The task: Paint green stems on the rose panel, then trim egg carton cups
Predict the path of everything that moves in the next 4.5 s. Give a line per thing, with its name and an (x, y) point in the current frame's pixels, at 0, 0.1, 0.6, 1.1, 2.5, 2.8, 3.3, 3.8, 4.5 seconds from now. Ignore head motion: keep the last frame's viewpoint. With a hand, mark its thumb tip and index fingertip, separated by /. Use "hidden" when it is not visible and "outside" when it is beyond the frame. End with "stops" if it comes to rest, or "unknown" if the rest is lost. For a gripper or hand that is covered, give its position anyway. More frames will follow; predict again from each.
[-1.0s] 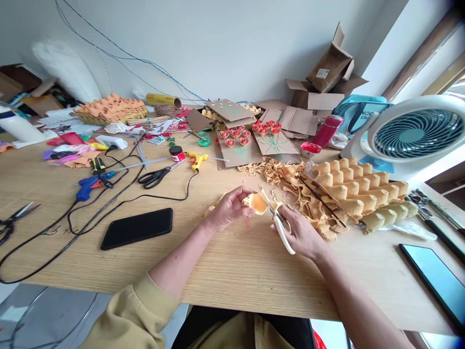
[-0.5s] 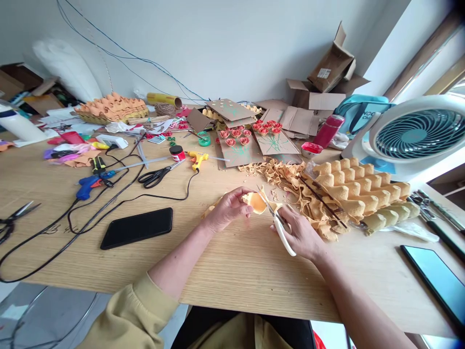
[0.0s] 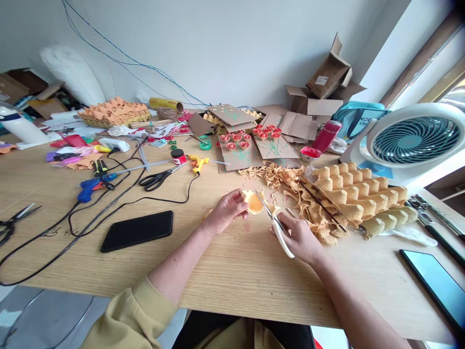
orange egg carton cup: (254, 204) (255, 206) (254, 205) (254, 202) (256, 205) (255, 204) (253, 204) (256, 210) (256, 213)
left hand: (250, 204)/(247, 203) (253, 209)/(248, 205) (251, 203)/(250, 204) (258, 214)/(253, 200) (254, 211)/(256, 201) (252, 209)/(254, 200) (250, 207)/(251, 200) (252, 209)/(255, 204) (252, 210)/(257, 209)

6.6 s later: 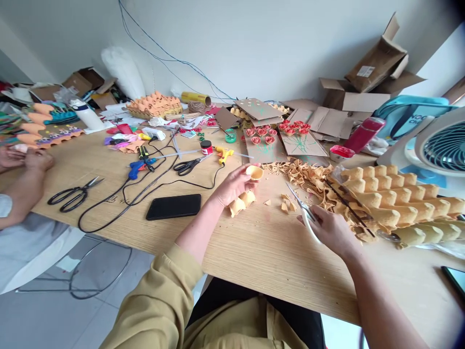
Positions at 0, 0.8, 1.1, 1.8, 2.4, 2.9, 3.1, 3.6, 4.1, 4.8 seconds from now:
white-handled scissors: (304, 211) (307, 214) (302, 215) (300, 216) (301, 221) stops
orange egg carton cup: (254, 174) (264, 187) (271, 189) stops
orange egg carton cup: (248, 198) hidden hidden (249, 194) (300, 218) (299, 218) (297, 215) (299, 218) (307, 221) (317, 203)
orange egg carton cup: (236, 207) (236, 207) (239, 204) (243, 201) (284, 223) (278, 214) (276, 211) (278, 210) (279, 214) (253, 197)
left hand: (253, 177)/(259, 167) (263, 192)/(266, 182) (271, 194)/(270, 186) (247, 204)/(244, 192) (293, 229)/(298, 214) (295, 225)/(290, 208) (293, 223)/(287, 208) (291, 221)/(287, 208) (290, 222)/(286, 212) (257, 191)/(255, 193)
right hand: (299, 218)/(315, 225) (306, 220)/(317, 225) (301, 220)/(311, 226) (302, 224)/(312, 228) (289, 220)/(294, 208) (290, 218)/(297, 211) (291, 215)/(298, 210) (301, 213)/(301, 209) (316, 215)/(306, 209) (340, 198)/(326, 195)

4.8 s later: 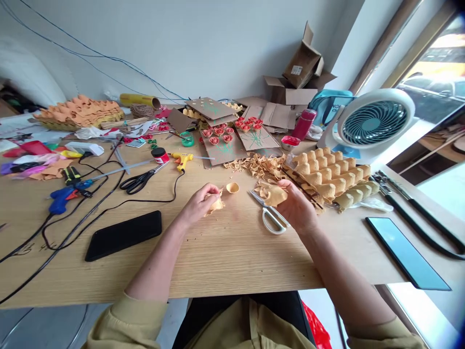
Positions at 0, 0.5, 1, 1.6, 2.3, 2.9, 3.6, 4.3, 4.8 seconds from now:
white-handled scissors: (267, 210) (267, 210) (267, 210) (267, 210) (268, 210) (274, 199) (266, 191) (265, 195) (273, 194)
orange egg carton cup: (274, 195) (256, 203) (250, 203) (244, 209) (237, 202) (237, 200) (242, 206) (242, 207) (237, 201)
orange egg carton cup: (215, 204) (204, 201) (198, 205) stops
left hand: (220, 196)/(219, 198) (206, 192)/(205, 189) (249, 215)/(246, 204) (249, 215)/(243, 205) (239, 207)/(235, 197) (234, 203)/(232, 197) (241, 209)/(239, 201) (244, 213)/(243, 203) (235, 205)/(235, 196)
right hand: (289, 187)/(280, 187) (266, 196)/(260, 193) (261, 202)/(259, 196) (254, 206)/(252, 204) (270, 218)/(274, 216) (261, 210)/(264, 207) (249, 205)/(256, 199) (247, 214)/(256, 205) (258, 208)/(261, 201)

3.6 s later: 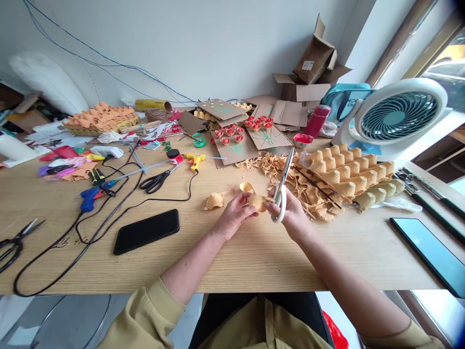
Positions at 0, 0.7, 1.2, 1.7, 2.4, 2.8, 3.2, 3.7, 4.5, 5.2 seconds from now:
white-handled scissors: (282, 188) (280, 193) (288, 191) (286, 203) (278, 209) (278, 209) (280, 204) (282, 205) (289, 199) (288, 199)
orange egg carton cup: (257, 203) (256, 204) (252, 198) (255, 193) (245, 189) (245, 186) (244, 186) (245, 189) stops
left hand: (257, 206)/(253, 198) (260, 210)/(257, 200) (250, 202)/(249, 193) (256, 197)/(252, 189) (248, 193)/(239, 183) (248, 194)/(241, 178) (248, 195)/(239, 179) (250, 198)/(241, 183) stops
right hand: (265, 202)/(271, 196) (263, 211)/(271, 202) (274, 205)/(275, 198) (280, 210)/(285, 211) (276, 215)/(286, 218) (275, 215)/(283, 217) (278, 210)/(287, 213) (280, 211)/(288, 212) (285, 205)/(296, 208) (286, 205)/(294, 207)

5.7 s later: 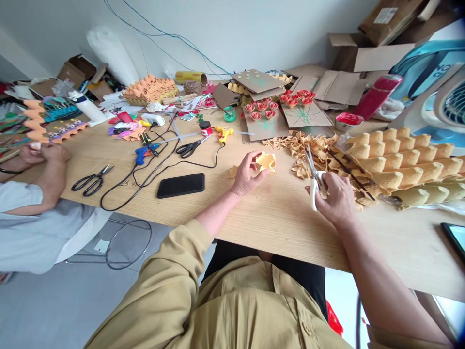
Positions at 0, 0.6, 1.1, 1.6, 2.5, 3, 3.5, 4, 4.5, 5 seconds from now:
white-handled scissors: (314, 178) (312, 177) (318, 176) (314, 180) (301, 187) (296, 191) stops
orange egg carton cup: (266, 162) (260, 161) (259, 158) (259, 158) (269, 163) (274, 169) (279, 175) (279, 175) (277, 172) (276, 171)
left hand: (270, 171)/(262, 155) (266, 170)/(259, 154) (264, 165)/(256, 151) (264, 167)/(256, 151) (273, 173)/(267, 153) (279, 182)/(273, 161) (284, 188)/(276, 166) (285, 189)/(273, 168) (281, 182)/(270, 167) (278, 181)/(269, 168)
right hand: (310, 188)/(319, 191) (309, 185)/(316, 188) (312, 184)/(322, 188) (308, 187)/(318, 190) (299, 192)/(306, 194) (294, 194)/(301, 198) (291, 199)/(297, 198) (289, 198)/(300, 201) stops

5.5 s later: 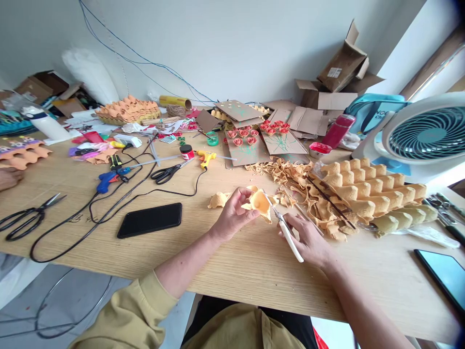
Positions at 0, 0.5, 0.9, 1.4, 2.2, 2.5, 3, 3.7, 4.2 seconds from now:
left hand: (262, 213)/(253, 199) (264, 215)/(254, 200) (264, 215)/(255, 201) (264, 218)/(255, 203) (259, 213)/(253, 200) (253, 207)/(249, 204) (257, 213)/(254, 207) (261, 217)/(259, 194) (266, 221)/(259, 204)

